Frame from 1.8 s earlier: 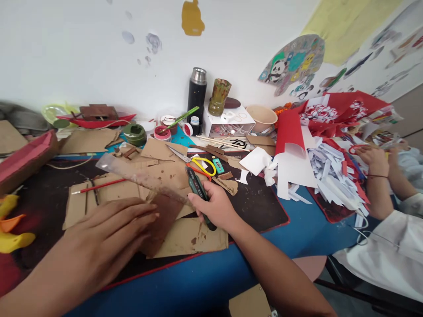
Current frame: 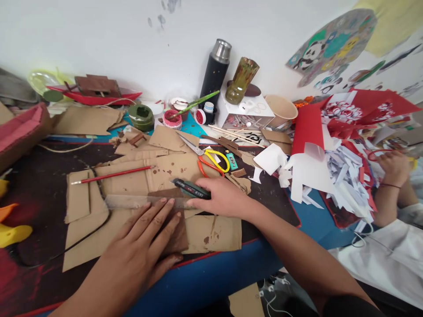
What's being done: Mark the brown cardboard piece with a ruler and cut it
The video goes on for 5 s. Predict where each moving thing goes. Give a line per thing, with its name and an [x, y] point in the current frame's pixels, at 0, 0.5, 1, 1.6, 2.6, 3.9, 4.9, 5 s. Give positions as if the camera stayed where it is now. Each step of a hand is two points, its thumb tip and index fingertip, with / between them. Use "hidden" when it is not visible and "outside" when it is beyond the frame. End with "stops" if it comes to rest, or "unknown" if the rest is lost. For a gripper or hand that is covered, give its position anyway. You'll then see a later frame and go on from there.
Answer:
dark green utility knife: [192, 188] [191, 192] [189, 197] [191, 193] [192, 193] stops
clear plastic ruler: [151, 203] [145, 194] [142, 210] [147, 204] [147, 203] stops
left hand: [178, 251]/[182, 215] [166, 251]/[178, 221] [170, 251]/[171, 214] [165, 249]/[173, 213] [166, 241]/[170, 210] [173, 243]/[173, 201] [171, 241]/[173, 201] [170, 240]/[174, 202]
right hand: [187, 204]/[201, 200] [191, 203]/[194, 198] [187, 209]/[189, 199] [188, 206]/[192, 196] [190, 205]/[195, 196] stops

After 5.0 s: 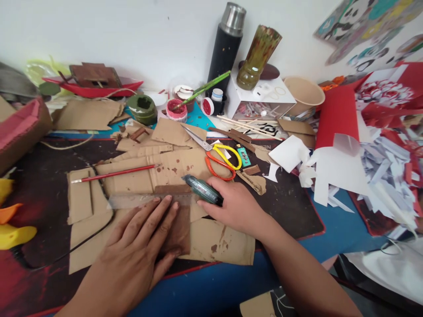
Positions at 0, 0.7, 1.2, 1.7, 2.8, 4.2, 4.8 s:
dark green utility knife: [203, 190] [213, 187] [228, 226] [224, 225] [223, 220] [224, 212] [225, 209]
clear plastic ruler: [153, 201] [158, 201] [163, 199] [163, 197] [160, 198] [161, 201] [163, 197]
left hand: [177, 244]/[179, 204] [175, 240]/[179, 204] [177, 234]/[181, 203] [178, 234]/[180, 202] [179, 238]/[181, 204] [177, 241]/[183, 206] [181, 239]/[180, 202]
right hand: [200, 202]/[206, 197] [196, 198]/[203, 191] [209, 226]/[203, 209] [203, 221]/[205, 209] [204, 218]/[207, 207] [211, 205]/[208, 200] [213, 204]/[209, 199]

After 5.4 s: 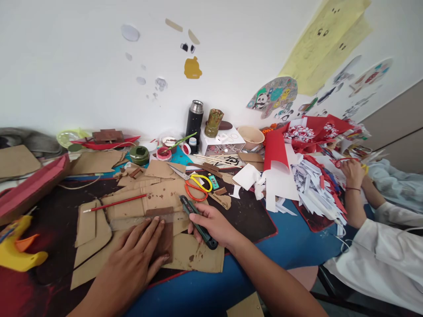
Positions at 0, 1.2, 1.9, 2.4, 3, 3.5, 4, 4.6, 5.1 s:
dark green utility knife: [198, 222] [190, 219] [174, 209] [169, 212] [168, 211] [170, 208] [173, 206] [173, 210] [174, 211]
right hand: [187, 215]/[187, 216] [177, 216]/[182, 218] [178, 214]/[170, 208] [176, 216]/[171, 213] [176, 215]/[169, 215] [172, 213]/[166, 207] [173, 210]/[168, 208] [174, 214]/[170, 216] [176, 215]/[171, 220]

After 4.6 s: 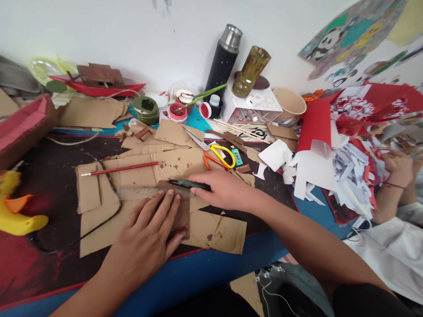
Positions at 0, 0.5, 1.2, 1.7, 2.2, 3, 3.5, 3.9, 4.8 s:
dark green utility knife: [190, 185] [191, 186] [191, 185] [200, 186] [203, 192] [206, 191] [208, 189] stops
right hand: [192, 190]/[186, 190] [194, 191]/[187, 194] [192, 192]/[191, 195] [201, 192]/[203, 194] [202, 194]/[200, 197] [202, 192]/[204, 196] [204, 191]/[208, 197] stops

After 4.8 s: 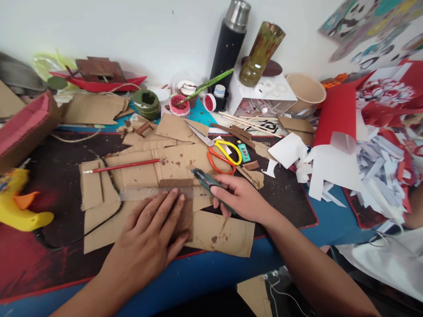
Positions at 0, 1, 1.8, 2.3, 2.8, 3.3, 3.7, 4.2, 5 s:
dark green utility knife: [213, 188] [205, 182] [199, 182] [201, 182] [200, 182] [192, 185] [188, 185] [186, 185] [178, 186]
right hand: [208, 189]/[213, 196] [208, 189]/[200, 186] [203, 188]/[196, 187] [204, 187]/[199, 189] [205, 189]/[199, 189] [201, 190]/[192, 183] [199, 191]/[191, 182] [205, 190]/[192, 183] [201, 189]/[191, 186]

